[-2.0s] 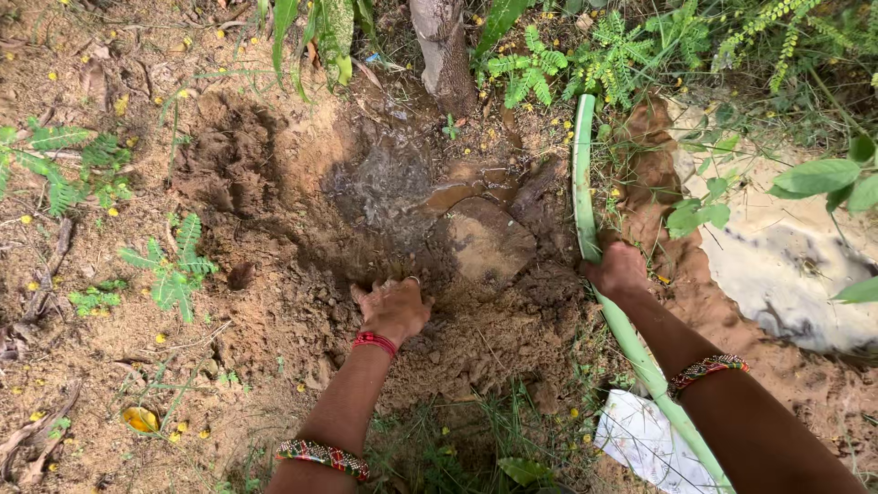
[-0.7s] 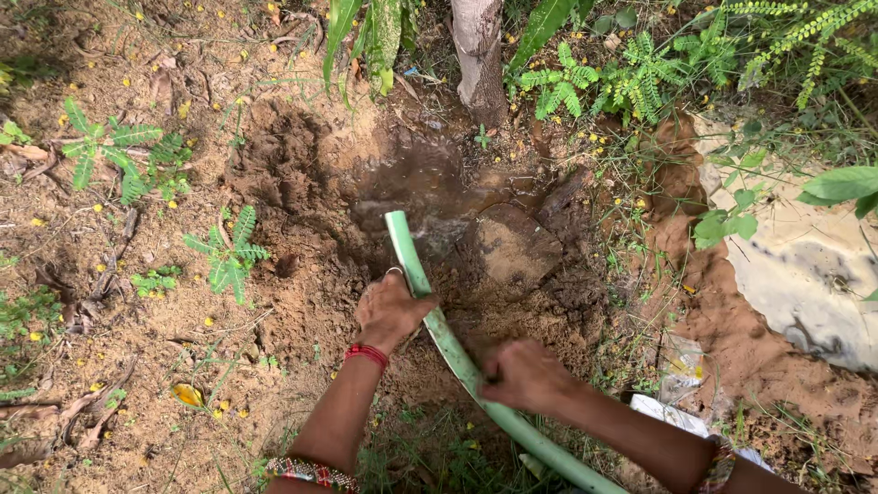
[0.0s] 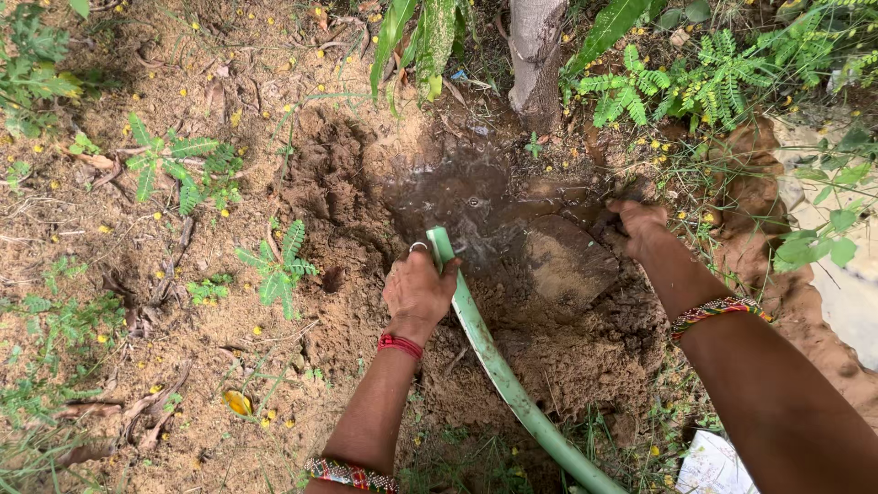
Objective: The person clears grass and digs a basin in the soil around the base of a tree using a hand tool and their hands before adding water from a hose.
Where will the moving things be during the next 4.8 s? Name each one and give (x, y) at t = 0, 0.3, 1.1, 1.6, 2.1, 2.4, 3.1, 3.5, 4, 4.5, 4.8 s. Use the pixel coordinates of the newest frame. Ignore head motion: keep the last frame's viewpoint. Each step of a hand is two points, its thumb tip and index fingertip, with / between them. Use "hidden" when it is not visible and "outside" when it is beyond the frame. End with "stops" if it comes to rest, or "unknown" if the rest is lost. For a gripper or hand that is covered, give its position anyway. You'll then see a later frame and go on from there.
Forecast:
green garden hose: (503, 377) (503, 387) (473, 304) stops
short-handled metal hoe: (587, 250) (583, 224) (750, 419) (826, 351) (742, 189) (713, 134) (852, 49) (825, 26) (747, 93) (728, 152) (858, 78)
bunch of grass: hidden hidden hidden hidden hidden (693, 208) (690, 198) (688, 206) (637, 237) (637, 231) (673, 199)
left hand: (456, 267)/(442, 278) (497, 252)/(480, 255) (587, 282)/(559, 279) (596, 262)/(570, 257) (579, 239)/(551, 241) (593, 232)/(564, 236) (654, 210)/(666, 200) (658, 230)/(664, 220) (641, 255)/(636, 259) (643, 253)/(637, 256) (704, 215)/(657, 153)
right hand: (607, 205)/(616, 214) (586, 184)/(595, 173) (716, 384)/(711, 369) (758, 264)/(776, 280) unknown

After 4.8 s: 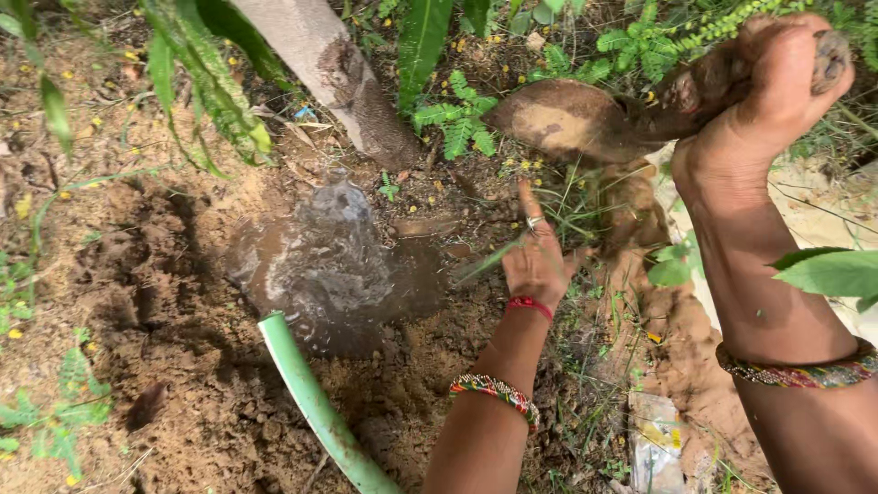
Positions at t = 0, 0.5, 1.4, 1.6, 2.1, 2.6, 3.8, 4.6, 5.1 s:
short-handled metal hoe: (642, 121) (664, 130) (607, 185) (668, 84) (601, 203) (576, 224) (700, 410) (746, 467) outside
bunch of grass: (542, 233) (588, 227) (561, 247) (562, 253) (492, 276) (507, 285) (514, 239) (676, 333) (535, 283)
left hand: (577, 246)/(514, 186) (568, 260)/(591, 243) (540, 260)/(538, 270) (539, 241)/(532, 277) (455, 263)/(451, 270) (502, 305)/(464, 293) (518, 271)/(512, 287) (679, 351)/(670, 379) (536, 299)/(533, 317)
right hand: (776, 43)/(759, 58) (801, 53)/(802, 58) (686, 114)/(716, 117) (783, 33)/(809, 35) (677, 137)/(685, 147) (606, 158)/(634, 156) (627, 291)/(639, 300) (706, 403)/(708, 375) (643, 387)/(665, 353)

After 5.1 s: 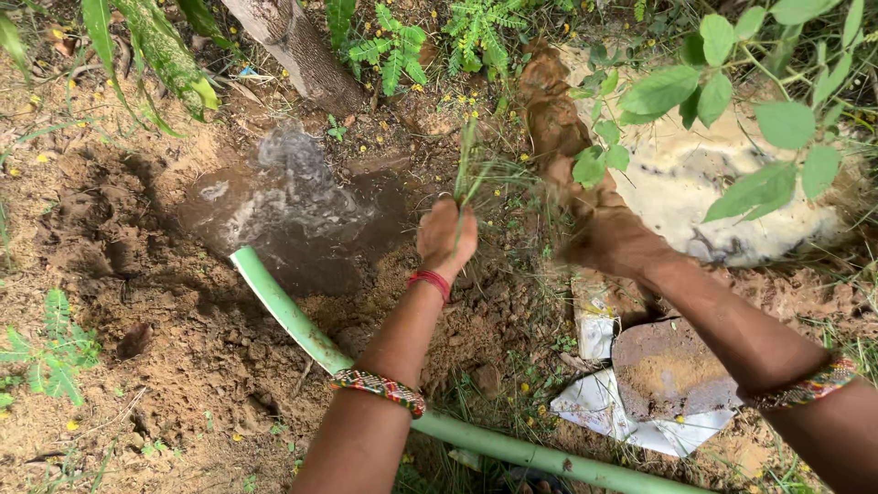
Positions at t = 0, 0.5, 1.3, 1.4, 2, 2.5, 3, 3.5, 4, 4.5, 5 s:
bunch of grass: (464, 189) (536, 196) outside outside hidden hidden hidden hidden hidden hidden hidden
left hand: (467, 202)/(467, 221) (560, 246)/(553, 235) (838, 337)/(834, 330) (862, 360)/(863, 349) (713, 269)/(704, 260) (428, 200)/(422, 195) (421, 161)/(415, 145) (442, 174)/(438, 186) (481, 240)/(474, 248) (515, 287)/(501, 270) (406, 227)/(405, 227)
right hand: (561, 257)/(578, 230) (526, 213)/(542, 222) (855, 366)/(854, 362) outside (687, 322)/(687, 319) (458, 162)/(456, 149) (433, 130)/(436, 132) (453, 158)/(464, 166) (489, 218)/(493, 217) (542, 260)/(531, 247) (417, 210)/(416, 202)

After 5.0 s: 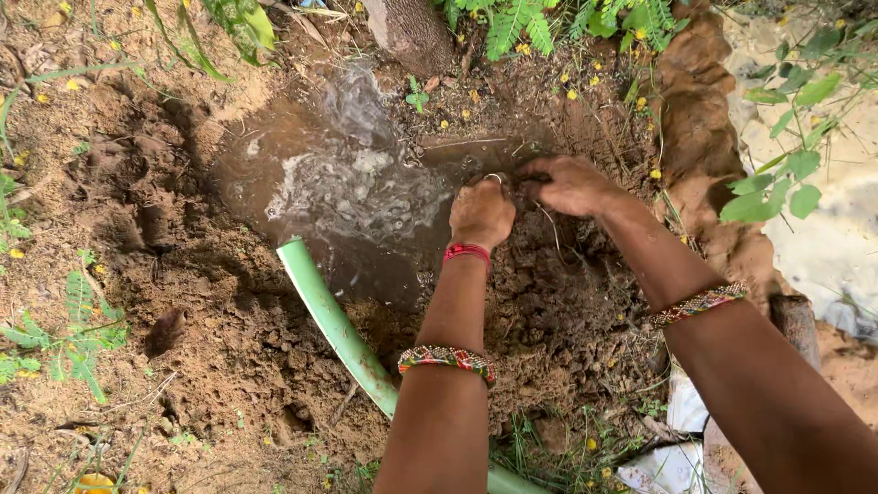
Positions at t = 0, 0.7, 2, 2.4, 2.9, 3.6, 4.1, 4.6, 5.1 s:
left hand: (502, 205)/(499, 204) (563, 278)/(553, 260) (492, 236)/(487, 233) (494, 250)/(491, 251) (525, 285)/(517, 284) (513, 241)/(504, 238) (450, 123)/(444, 60) (452, 145)/(445, 92) (447, 205)/(459, 177)
right hand: (523, 190)/(519, 178) (567, 262)/(567, 240) (520, 217)/(505, 206) (518, 230)/(512, 225) (546, 280)/(539, 278) (562, 239)/(548, 201) (475, 123)/(484, 42) (470, 152)/(467, 85) (510, 219)/(481, 165)

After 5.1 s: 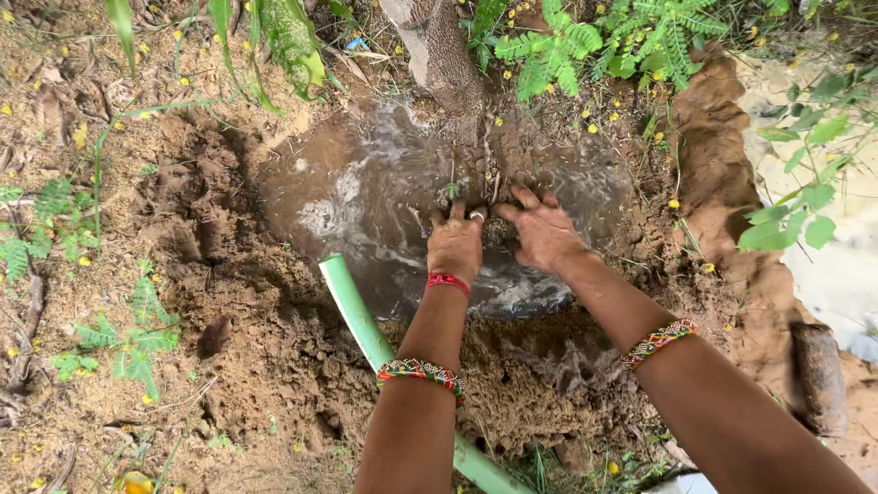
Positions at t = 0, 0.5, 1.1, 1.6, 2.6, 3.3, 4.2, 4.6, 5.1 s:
left hand: (466, 243)/(477, 217) (489, 296)/(493, 285) (604, 358)/(597, 343) (610, 274)/(594, 275) (591, 288)/(585, 280) (693, 330)/(664, 290) (466, 266)/(461, 251) (470, 279)/(465, 270) (489, 309)/(477, 297)
right hand: (527, 257)/(499, 206) (562, 309)/(530, 277) (637, 360)/(615, 333) (639, 264)/(623, 261) (616, 274)/(608, 256) (681, 294)/(678, 257) (502, 279)/(501, 247) (489, 303)/(490, 261) (513, 325)/(508, 281)

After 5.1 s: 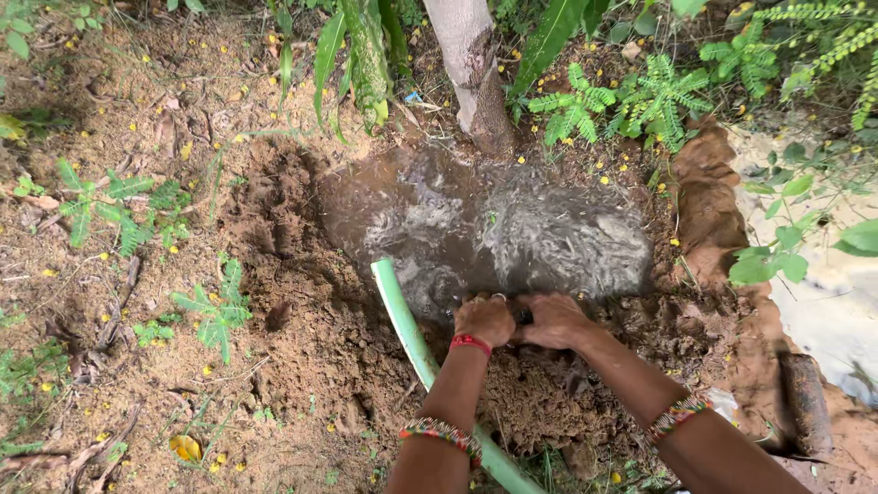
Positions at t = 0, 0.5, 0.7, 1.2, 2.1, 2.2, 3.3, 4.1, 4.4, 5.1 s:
left hand: (506, 319)/(495, 309) (503, 350)/(500, 335) (517, 328)/(501, 325) (399, 226)/(395, 226) (348, 166)/(341, 159) (358, 167)/(349, 162) (292, 157)/(282, 151) (370, 178)/(374, 168) (386, 151)/(403, 139) (393, 166)/(403, 161)
right hand: (526, 335)/(524, 298) (534, 347)/(530, 328) (523, 325)/(524, 324) (514, 218)/(514, 212) (464, 169)/(468, 168) (473, 176)/(474, 177) (387, 165)/(390, 170) (414, 189)/(430, 188) (419, 171)/(425, 172) (409, 195)/(420, 170)

